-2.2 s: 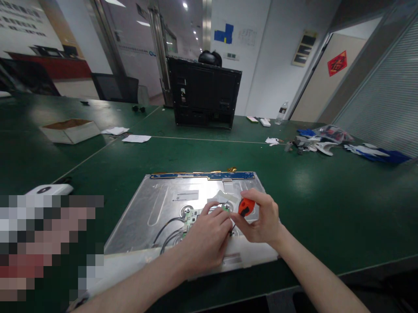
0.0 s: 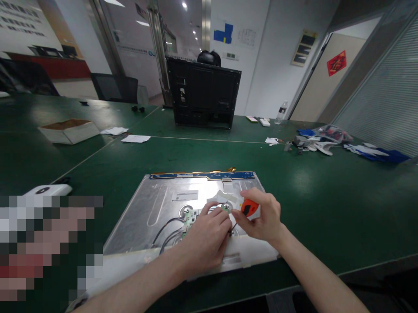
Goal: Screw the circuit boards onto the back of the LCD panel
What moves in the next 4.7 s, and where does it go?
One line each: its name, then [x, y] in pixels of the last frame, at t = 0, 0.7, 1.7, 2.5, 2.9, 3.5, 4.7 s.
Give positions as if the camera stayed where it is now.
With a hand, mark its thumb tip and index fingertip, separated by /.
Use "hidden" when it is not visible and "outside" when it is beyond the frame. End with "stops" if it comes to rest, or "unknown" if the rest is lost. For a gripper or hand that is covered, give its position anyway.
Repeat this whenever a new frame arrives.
right hand: [236, 211]/[239, 197] [236, 211]/[239, 195] [246, 212]/[239, 193] [246, 211]/[237, 191] [236, 212]/[238, 195] [238, 209]/[239, 196] [247, 212]/[238, 193]

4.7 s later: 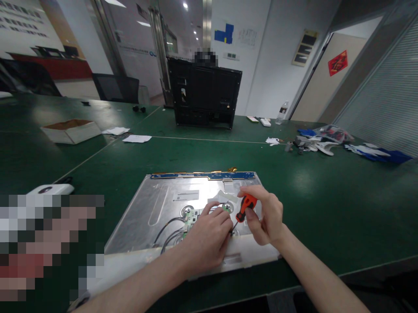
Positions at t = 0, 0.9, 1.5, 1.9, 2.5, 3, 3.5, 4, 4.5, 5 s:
right hand: [248, 212]/[240, 193] [246, 209]/[241, 190] [247, 210]/[239, 190] [238, 213]/[238, 195] [237, 212]/[239, 197] [240, 208]/[239, 195] [247, 211]/[239, 191] [245, 212]/[237, 192] [236, 212]/[236, 195] [246, 210]/[240, 194]

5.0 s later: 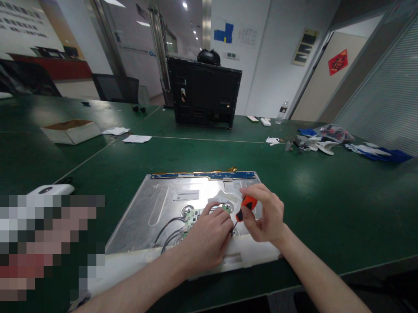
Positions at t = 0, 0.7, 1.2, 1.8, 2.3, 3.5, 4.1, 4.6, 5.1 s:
right hand: [246, 209]/[240, 194] [249, 212]/[242, 195] [245, 217]/[241, 198] [238, 214]/[240, 201] [239, 209]/[238, 196] [249, 210]/[237, 193] [240, 209]/[243, 192] [246, 211]/[236, 196] [242, 214]/[243, 198]

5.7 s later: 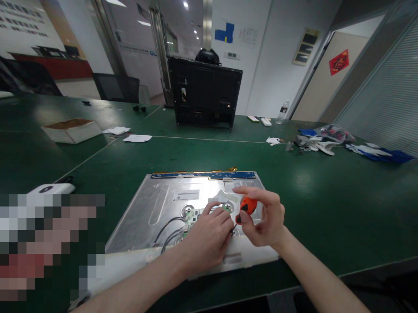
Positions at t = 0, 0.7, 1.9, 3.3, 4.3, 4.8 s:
right hand: [242, 215]/[247, 198] [239, 212]/[241, 197] [244, 213]/[246, 197] [241, 210]/[242, 194] [236, 209]/[243, 197] [237, 209]/[249, 195]

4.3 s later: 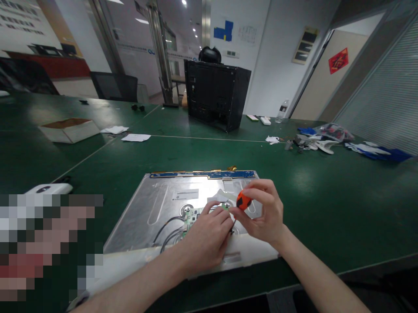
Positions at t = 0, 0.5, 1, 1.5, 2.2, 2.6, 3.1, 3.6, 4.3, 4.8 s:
right hand: [235, 208]/[242, 196] [236, 209]/[248, 194] [241, 208]/[243, 191] [241, 206]/[241, 191] [242, 208]/[245, 194] [241, 210]/[243, 193] [242, 214]/[244, 194] [243, 213]/[247, 196] [241, 209]/[241, 195] [240, 211]/[248, 195]

